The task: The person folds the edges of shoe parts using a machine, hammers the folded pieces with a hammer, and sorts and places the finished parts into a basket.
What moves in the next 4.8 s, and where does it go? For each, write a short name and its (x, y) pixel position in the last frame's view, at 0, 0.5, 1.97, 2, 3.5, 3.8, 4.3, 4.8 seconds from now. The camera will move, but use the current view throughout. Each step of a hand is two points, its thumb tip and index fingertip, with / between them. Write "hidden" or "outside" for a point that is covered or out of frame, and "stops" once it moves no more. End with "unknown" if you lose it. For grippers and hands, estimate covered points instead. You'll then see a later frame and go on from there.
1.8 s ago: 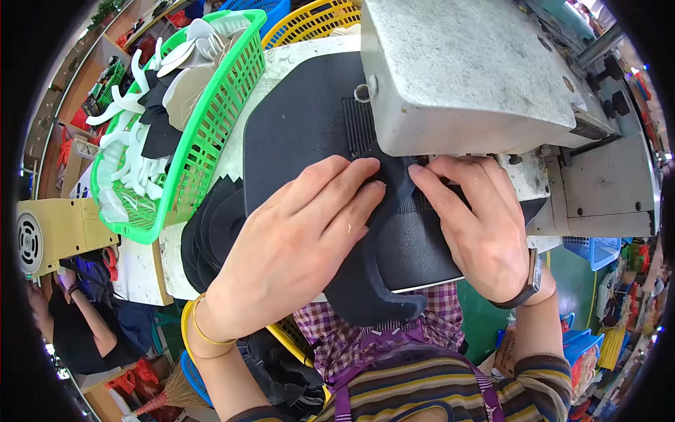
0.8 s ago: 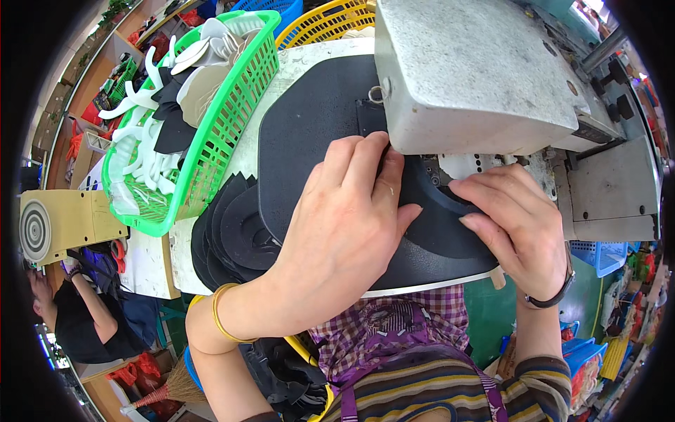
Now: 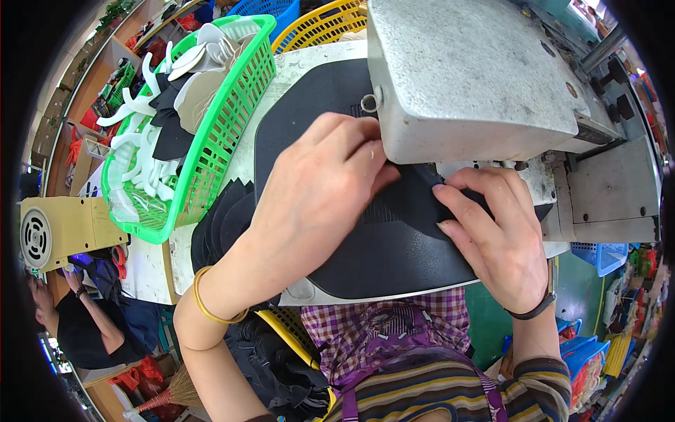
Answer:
black curved shoe piece: (409, 181) (405, 178) (329, 109) (329, 108) (223, 231) stops
black curved shoe piece: hidden hidden hidden hidden (310, 273) (342, 362) (399, 263) (396, 242)
left hand: (381, 184)/(380, 155) (381, 186)/(379, 155) (396, 247)/(382, 161) (397, 247)/(381, 160) (315, 244)/(324, 238) (324, 388)/(325, 358) (389, 290)/(394, 237) (377, 277)/(384, 225)
right hand: (457, 229)/(451, 194) (449, 215)/(441, 185) (459, 222)/(432, 182) (458, 222)/(432, 182) (343, 326)/(330, 317) (387, 323)/(344, 337) (444, 249)/(424, 217) (450, 219)/(418, 186)

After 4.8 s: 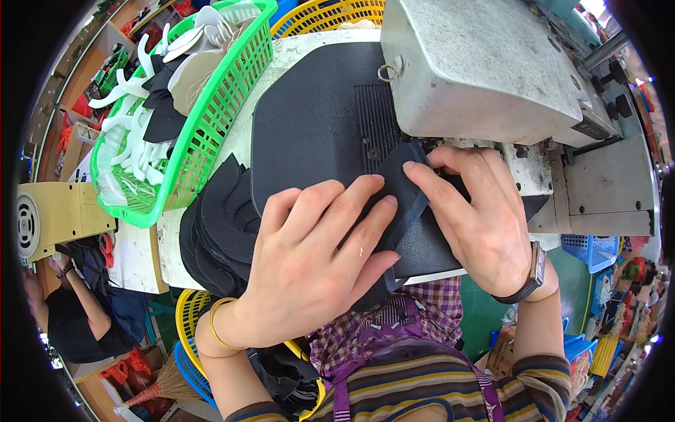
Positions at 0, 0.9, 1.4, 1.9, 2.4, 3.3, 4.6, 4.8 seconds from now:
black curved shoe piece: (397, 226) (374, 250) (395, 216) (414, 189) (411, 163) (407, 159) (342, 92) (322, 92)
left hand: (375, 262)/(385, 207) (365, 241)/(391, 186) (378, 237)/(392, 170) (395, 213)/(394, 150) (395, 172)/(390, 129) (385, 166)/(384, 130) (398, 228)/(388, 147) (415, 234)/(382, 141)
right hand: (449, 205)/(420, 169) (447, 206)/(434, 162) (449, 206)/(434, 159) (475, 220)/(463, 186) (482, 208)/(476, 178) (454, 198)/(449, 172) (448, 209)/(427, 162) (442, 211)/(428, 165)

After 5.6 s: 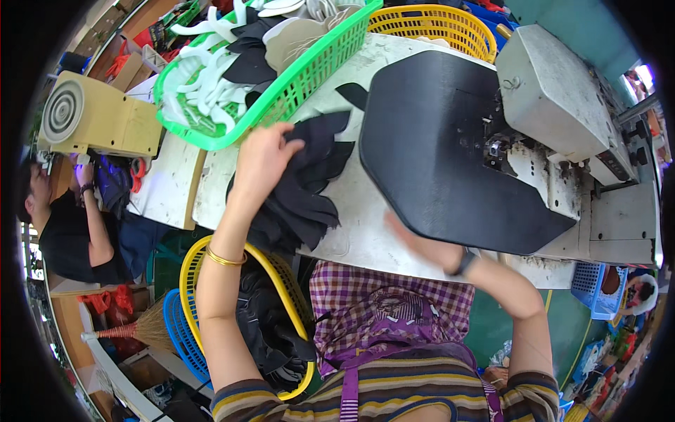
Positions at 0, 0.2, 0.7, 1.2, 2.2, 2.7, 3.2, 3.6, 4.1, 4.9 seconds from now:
black curved shoe piece: hidden hidden (353, 241) (472, 210) (459, 212) (454, 213) (482, 187) (493, 176) (491, 168) (484, 161)
left hand: (298, 145)/(290, 131) (290, 159)/(282, 135) (348, 252)/(362, 219) (436, 220)/(469, 194) (438, 219)/(470, 180) (443, 198)/(474, 162) (461, 198)/(479, 155) (466, 177)/(478, 137) (458, 141)/(469, 117) (465, 157)/(473, 127)
right hand: (395, 244)/(388, 223) (418, 182)/(421, 166) (398, 314)/(384, 300) (504, 211)/(495, 176) (504, 201)/(502, 160) (506, 201)/(502, 161) (516, 204)/(508, 167) (531, 219)/(539, 189) (543, 204)/(547, 188) (499, 210)/(510, 179)

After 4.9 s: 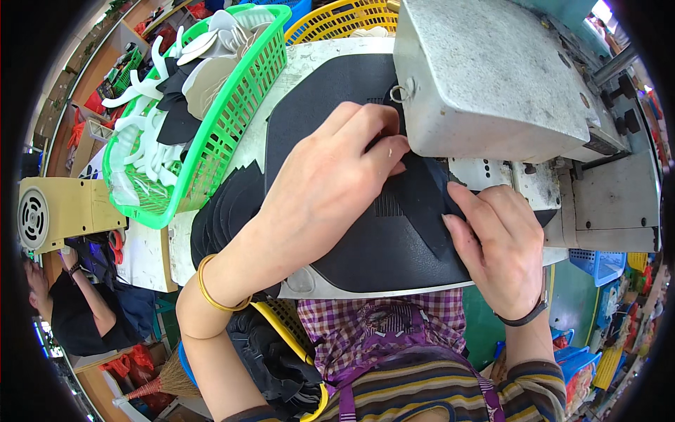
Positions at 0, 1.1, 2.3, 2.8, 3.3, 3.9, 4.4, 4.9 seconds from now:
black curved shoe piece: (418, 179) (360, 103) (241, 204) (236, 216) stops
black curved shoe piece: hidden hidden hidden (299, 253) (383, 247) (407, 238) (402, 240) (402, 243)
left hand: (394, 179)/(396, 140) (400, 239)/(400, 158) (241, 214)/(222, 185) (304, 222)/(313, 205) (362, 275)/(362, 202) (378, 268)/(403, 217) (380, 259)/(406, 210) (378, 241)/(403, 186)
right hand: (453, 227)/(458, 190) (440, 227)/(438, 175) (368, 264)/(357, 242) (338, 311)/(317, 292) (444, 257)/(423, 227) (455, 215)/(439, 172) stops

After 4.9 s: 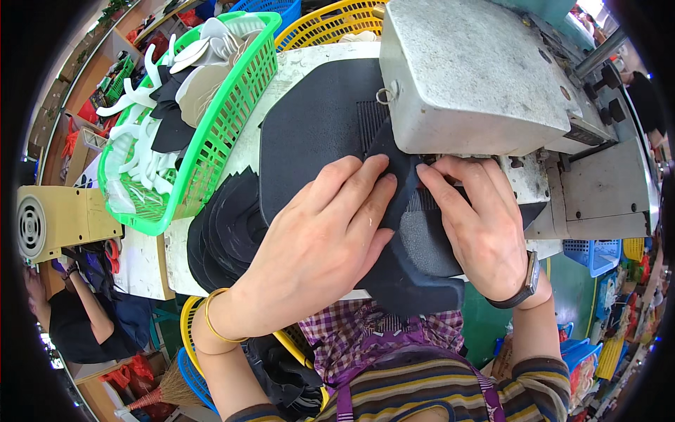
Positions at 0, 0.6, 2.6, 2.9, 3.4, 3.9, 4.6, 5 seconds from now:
black curved shoe piece: (394, 241) (421, 201) (398, 166) (386, 128) (339, 104) (301, 158) (234, 214) (231, 223)
left hand: (371, 240)/(393, 185) (407, 223)/(397, 163) (379, 184)/(384, 143) (382, 195)/(386, 167) (393, 230)/(392, 164) (403, 288)/(373, 189) (230, 217)/(203, 194) (315, 233)/(324, 223)
right hand: (447, 214)/(431, 172) (469, 208)/(462, 182) (440, 230)/(428, 201) (437, 232)/(427, 204) (438, 228)/(432, 198) (427, 256)/(424, 226) (351, 251)/(343, 233) (358, 291)/(336, 274)

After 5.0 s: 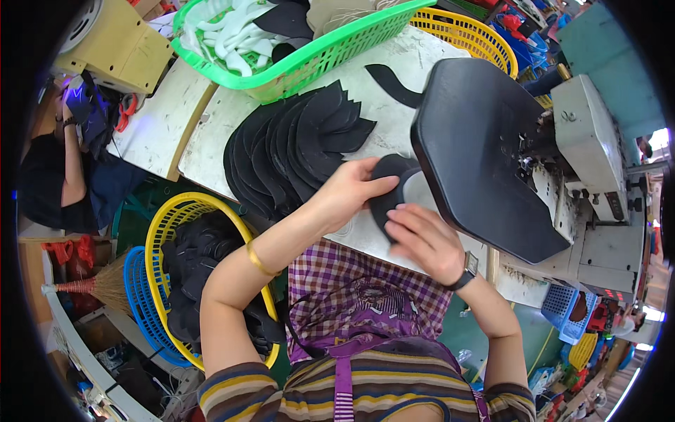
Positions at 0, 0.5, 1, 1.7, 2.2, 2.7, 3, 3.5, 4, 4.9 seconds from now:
black curved shoe piece: (386, 198) (474, 241) (519, 212) (474, 221) (496, 209) (489, 211) (489, 208) (478, 214) (491, 204) (512, 188)
white rubber band: hidden (513, 182) (413, 198) hidden hidden hidden hidden hidden hidden hidden
left hand: (398, 179)/(404, 176) (460, 275)/(488, 201) (410, 174)/(416, 181) (449, 246)/(480, 212) (469, 240)/(495, 201) (473, 226)/(499, 188) (469, 222)/(500, 189) (468, 207)/(502, 177) (475, 209)/(503, 167) (497, 189)/(506, 145)
right hand: (397, 253)/(395, 226) (519, 235)/(533, 201) (512, 258)/(526, 246) (501, 220)/(504, 201) (517, 213)/(522, 180) (518, 209)/(522, 172) (519, 212)/(527, 176) (522, 215)/(527, 178) (519, 214)/(525, 176) (531, 230)/(541, 208)

